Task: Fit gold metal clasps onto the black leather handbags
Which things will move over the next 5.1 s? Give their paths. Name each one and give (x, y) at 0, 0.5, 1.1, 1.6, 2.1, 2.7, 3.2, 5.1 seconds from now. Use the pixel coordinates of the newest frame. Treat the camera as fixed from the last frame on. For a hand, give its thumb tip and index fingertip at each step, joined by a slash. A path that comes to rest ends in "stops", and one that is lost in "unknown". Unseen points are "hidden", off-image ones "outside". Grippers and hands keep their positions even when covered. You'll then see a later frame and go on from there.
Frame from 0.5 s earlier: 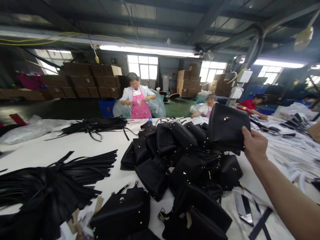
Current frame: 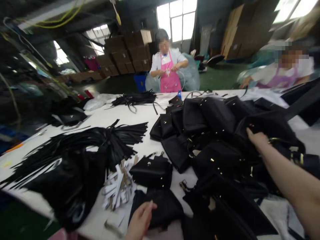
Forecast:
black leather handbag: hidden (262, 127) (264, 143) stops
black leather handbag: (210, 221) (210, 221) (214, 239) outside hidden hidden outside outside
left hand: (154, 200)/(156, 209) (158, 211)/(160, 209) outside outside outside outside outside outside

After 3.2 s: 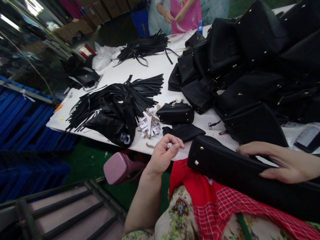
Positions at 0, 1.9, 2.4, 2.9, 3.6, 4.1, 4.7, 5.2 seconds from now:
black leather handbag: (245, 177) (248, 168) (249, 168) (247, 166) (246, 163) (232, 161) (218, 164) (195, 150)
left hand: (179, 144)/(176, 146) (214, 151)/(218, 148) (252, 166)/(250, 163) (237, 155)/(234, 159) (246, 179)/(242, 177) (185, 137)/(181, 135) (172, 147)/(174, 152) unknown
right hand: (258, 174)/(239, 159) (220, 157)/(218, 155) (204, 146)/(208, 147) unknown

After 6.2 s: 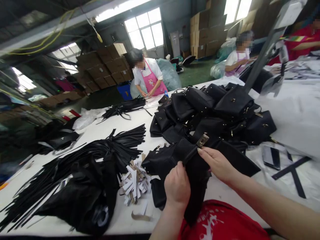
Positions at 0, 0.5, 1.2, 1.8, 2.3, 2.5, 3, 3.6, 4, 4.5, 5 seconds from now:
black leather handbag: (190, 173) (226, 180) (215, 191) (210, 187) (207, 184) (207, 184) (202, 185) stops
left hand: (182, 169)/(182, 163) (218, 180)/(213, 182) (182, 198)/(186, 196) (192, 204)/(192, 208) (192, 205)/(192, 204) (191, 207)/(191, 209) (195, 222)/(189, 223) (198, 221)/(197, 223) (187, 208)/(187, 203) (188, 213)/(188, 217) (187, 208)/(189, 212)
right hand: (196, 149)/(191, 156) (203, 154)/(205, 159) (204, 224)/(222, 229) (201, 229)/(224, 234) (198, 228)/outside (199, 234)/outside outside (198, 220)/outside (199, 222)/outside (199, 229)/outside (198, 222)/outside

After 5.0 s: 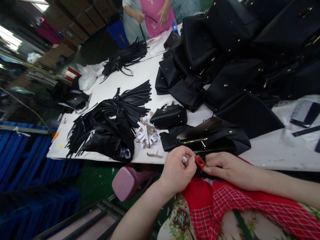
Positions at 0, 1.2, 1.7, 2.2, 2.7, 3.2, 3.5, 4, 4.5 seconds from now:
left hand: (192, 158)/(194, 160) (202, 157)/(201, 160) (202, 150)/(201, 157) (204, 159)/(201, 164) (200, 165)/(200, 158) (198, 164)/(200, 164) (200, 159)/(201, 162) (206, 169)/(207, 160) (194, 159)/(194, 161)
right hand: (202, 169)/(214, 182) (203, 170)/(213, 180) (204, 168)/(207, 174) (206, 168)/(209, 179) (207, 173)/(217, 181) (206, 175)/(217, 182) (202, 176)/(216, 183) (200, 176)/(213, 184) (201, 176)/(219, 182)

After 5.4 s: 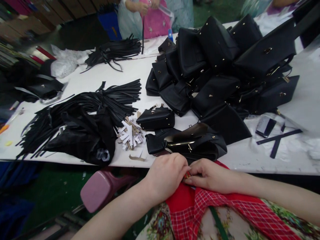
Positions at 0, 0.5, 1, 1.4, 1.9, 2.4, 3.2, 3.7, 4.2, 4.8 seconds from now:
black leather handbag: (195, 145) (196, 146) (194, 142) (203, 126) (197, 132) (219, 62) (193, 83) (184, 91) (183, 96) (183, 96)
black leather handbag: (156, 119) (156, 119) (156, 119) (156, 119) (156, 119) (156, 119) (157, 120) (156, 117) (154, 116) (207, 150)
left hand: (188, 168)/(184, 170) (184, 180)/(180, 185) (166, 156)/(164, 161) (160, 146)/(162, 146) (157, 145)/(162, 146) unknown
right hand: (184, 182)/(193, 189) (186, 188)/(200, 193) (194, 157)/(195, 161) (218, 105)/(225, 95) (192, 136)/(192, 133) (218, 57)/(221, 60) (199, 92)/(203, 79) (193, 104)/(195, 92) (183, 106)/(185, 101) (194, 146)/(186, 124)

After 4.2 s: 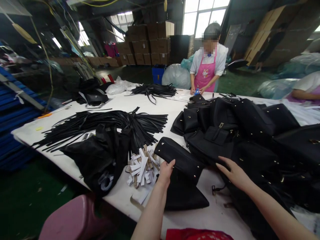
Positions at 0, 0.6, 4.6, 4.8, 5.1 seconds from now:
black leather handbag: (210, 145) (210, 145) hidden (262, 149) (210, 126)
black leather handbag: (179, 160) outside (192, 166) stops
left hand: (176, 157)/(175, 160) outside (193, 204)/(187, 207) (189, 203)/(185, 201) (169, 195)/(169, 195)
right hand: (217, 164)/(218, 157) outside/(226, 194) unknown

